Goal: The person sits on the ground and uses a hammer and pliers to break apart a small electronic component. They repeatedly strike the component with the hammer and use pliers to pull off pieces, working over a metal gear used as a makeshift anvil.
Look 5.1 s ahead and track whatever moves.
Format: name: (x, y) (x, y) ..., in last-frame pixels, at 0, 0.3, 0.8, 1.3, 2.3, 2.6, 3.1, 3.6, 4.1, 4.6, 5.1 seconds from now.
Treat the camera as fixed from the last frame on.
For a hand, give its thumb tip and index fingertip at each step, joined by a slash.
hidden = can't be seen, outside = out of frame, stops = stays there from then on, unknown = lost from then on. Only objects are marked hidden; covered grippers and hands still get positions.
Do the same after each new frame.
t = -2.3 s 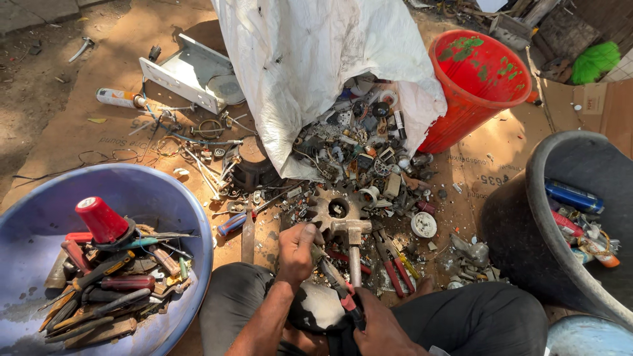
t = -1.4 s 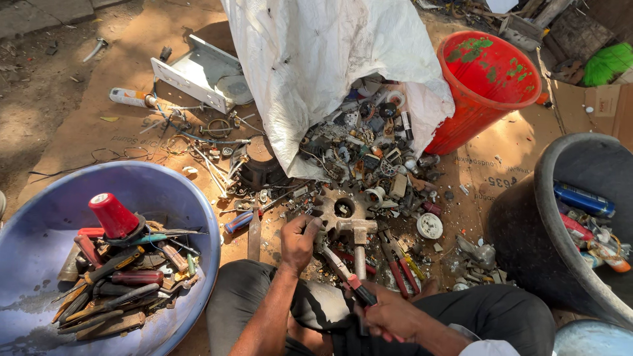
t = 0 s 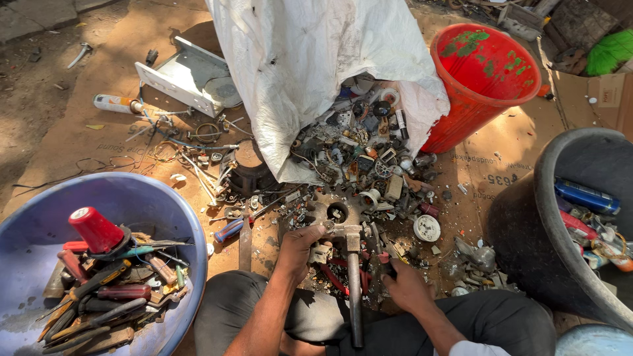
pliers with black and red handles: (384, 257) hidden hidden hidden (385, 272) stops
beige rectangular switch component: (319, 253) (336, 248) (265, 235) (262, 231) (332, 261) (352, 297) (354, 321) (362, 305) (369, 294) (332, 259) (309, 234)
small metal fragment: hidden (344, 238) (251, 175) (244, 172) hidden hidden hidden hidden hidden hidden hidden
left hand: (321, 228)/(328, 231) (335, 246)/(341, 241) (252, 231)/(255, 226) (248, 224)/(251, 215) (319, 254)/(336, 243) (339, 288)/(353, 278) (335, 278)/(354, 300) (335, 278)/(364, 289) (351, 301)/(359, 282) (336, 271)/(325, 248) (314, 243)/(311, 231)
right hand: (384, 278)/(389, 274) (352, 249)/(351, 234) (256, 183)/(257, 177) (248, 176)/(248, 172) outside (433, 341)/(435, 313) (360, 341)/(366, 314) (367, 323)/(375, 298) (381, 304)/(372, 277) (360, 294)/(364, 274) (353, 267)/(338, 272)

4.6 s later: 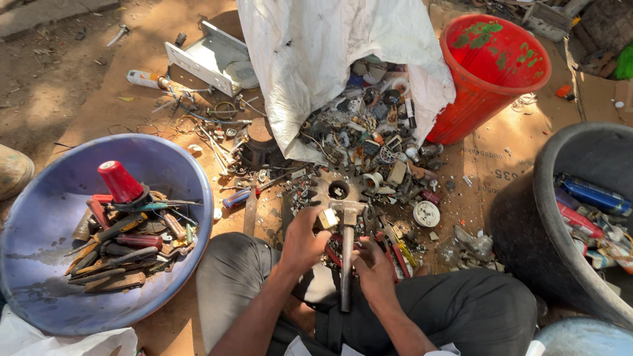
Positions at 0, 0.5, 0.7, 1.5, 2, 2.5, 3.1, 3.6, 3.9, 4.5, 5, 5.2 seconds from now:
metal hammer: (348, 242) (344, 234) (344, 229) (345, 227) (328, 203) (342, 198) (324, 252) (327, 254) (327, 254) (327, 254) (330, 254) (334, 248)
beige rectangular switch component: (327, 220) (311, 202) (310, 197) (316, 198) (310, 196) (319, 196) (316, 199) (313, 200) (312, 200) (317, 200) stops
small square white switch piece: hidden hidden hidden hidden hidden hidden hidden (359, 213) (354, 215) (399, 218) hidden hidden
left hand: (330, 231)/(322, 209) (315, 209)/(313, 200) (314, 203)/(310, 197) (317, 205)/(310, 190) (311, 207)/(308, 192) (311, 206)/(307, 192) (307, 207)/(312, 190) (309, 211)/(310, 194) (305, 209)/(308, 192) (311, 210)/(313, 193) stops
right hand: (353, 259)/(359, 243) (348, 233)/(334, 237) (347, 228)/(336, 234) (347, 227)/(337, 232) (332, 221)/(339, 210) (341, 221)/(344, 216) (325, 261)/(334, 255) (360, 220)/(362, 206) (359, 222)/(359, 204) (386, 214)/(397, 206) (323, 261)/(329, 263) (331, 264)/(338, 259)

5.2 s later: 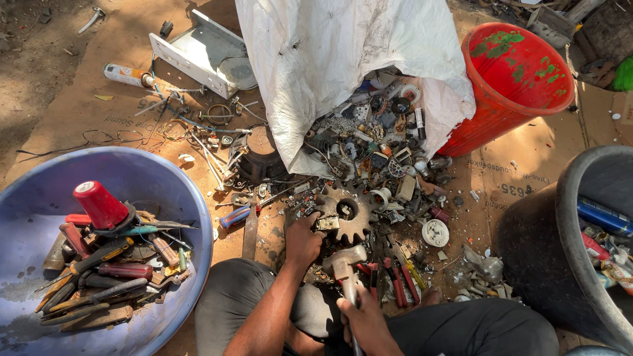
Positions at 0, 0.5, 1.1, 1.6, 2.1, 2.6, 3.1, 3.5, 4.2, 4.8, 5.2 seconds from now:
metal hammer: (348, 285) (355, 238) (361, 227) (365, 281) (340, 299) stops
beige rectangular switch component: (327, 222) (326, 223) (330, 226) (326, 225) (335, 233) (351, 244) (352, 247) (350, 246) (357, 241) (363, 243) (372, 238)
left hand: (321, 233)/(317, 213) (321, 233)/(318, 216) (319, 234)/(315, 218) (322, 237)/(321, 216) (331, 247)/(337, 223) (345, 249)/(353, 228) (346, 250)/(354, 228) (348, 247)/(356, 227) (351, 242)/(354, 228) (353, 243)/(358, 229) (351, 237)/(356, 227)
right hand: (341, 298)/(347, 289) (354, 253)/(364, 231) (357, 241)/(367, 225) (356, 300)/(359, 286) (348, 287)/(353, 271) (358, 253)/(362, 232) (356, 256)/(361, 234) (354, 257)/(362, 236) (361, 250)/(354, 233) (368, 247)/(353, 237) (385, 232)/(363, 235)

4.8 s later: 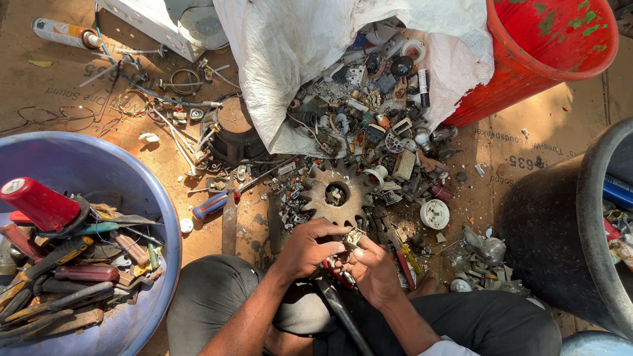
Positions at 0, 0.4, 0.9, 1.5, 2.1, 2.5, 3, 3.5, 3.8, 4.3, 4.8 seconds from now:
beige rectangular switch component: (354, 238) (364, 232) (353, 235) (352, 243) (345, 238) (342, 240) (239, 192) (107, 131) stops
small square white switch piece: hidden hidden hidden hidden hidden hidden hidden (395, 206) (392, 200) (322, 243) (310, 221)
left hand: (341, 248)/(347, 231) (340, 242)/(345, 229) (337, 235)/(341, 235) (338, 238)/(341, 230) (338, 239)/(342, 232) (334, 255)/(339, 247) (247, 187)/(237, 172) (288, 229)/(290, 224) (311, 235)/(313, 227) (326, 254)/(319, 229) (311, 230)/(309, 210)
right hand: (359, 252)/(342, 237) (379, 232)/(354, 233) (365, 239)/(345, 238) (369, 234)/(343, 241) (364, 239)/(344, 237) (340, 270)/(361, 235) (453, 262)/(452, 251) (392, 212)/(401, 204) (395, 208)/(402, 203) (343, 271)/(351, 255) (311, 302)/(318, 277)

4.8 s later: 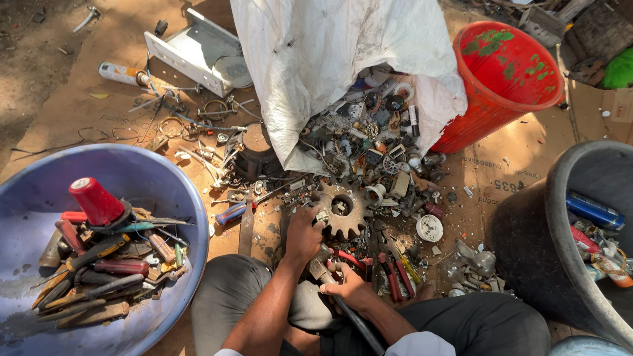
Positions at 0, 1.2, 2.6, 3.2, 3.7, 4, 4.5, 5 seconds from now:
metal hammer: (336, 290) (350, 226) (348, 232) (338, 230) (350, 232) (356, 229) (364, 234) (356, 239)
small square white switch piece: (321, 217) hidden (316, 218) (310, 217) (317, 223) (321, 222) (328, 228) (329, 228)
left hand: (322, 224)/(320, 207) (319, 222)/(315, 212) (313, 224)/(315, 214) (308, 230)/(312, 220) (324, 226)/(313, 221) (323, 230)/(317, 218) (321, 237)/(325, 220) (320, 235)/(325, 220)
right hand: (323, 288)/(328, 270) (349, 248)/(359, 212) (347, 253)/(355, 215) (340, 248)/(347, 213) (345, 247)/(356, 213) (350, 245)/(359, 213) (360, 251)/(369, 220) (353, 256)/(365, 225)

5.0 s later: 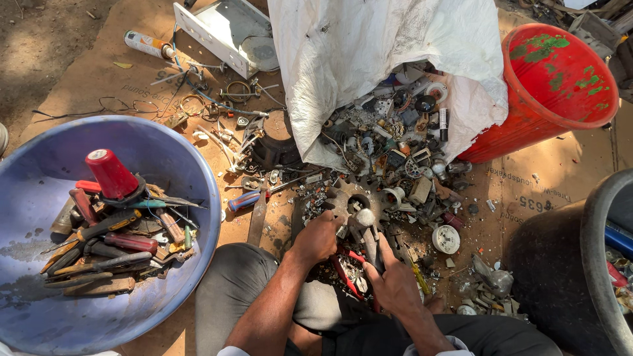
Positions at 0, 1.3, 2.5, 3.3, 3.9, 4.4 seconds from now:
metal hammer: (370, 246) (371, 250) (362, 247) (368, 268) (368, 281) (368, 281)
small square white switch piece: (341, 230) (339, 230) (334, 230) (327, 211) (344, 243) (358, 274)
left hand: (331, 236)/(338, 222) (337, 238)/(343, 221) (331, 233)/(339, 217) (315, 205)/(341, 217) (330, 236)/(357, 245) (345, 270)/(366, 276)
right hand: (365, 264)/(380, 233) (368, 272)/(382, 239) (362, 268)/(377, 235) (361, 265)/(358, 255) (376, 267)/(386, 255) (371, 291)/(381, 262)

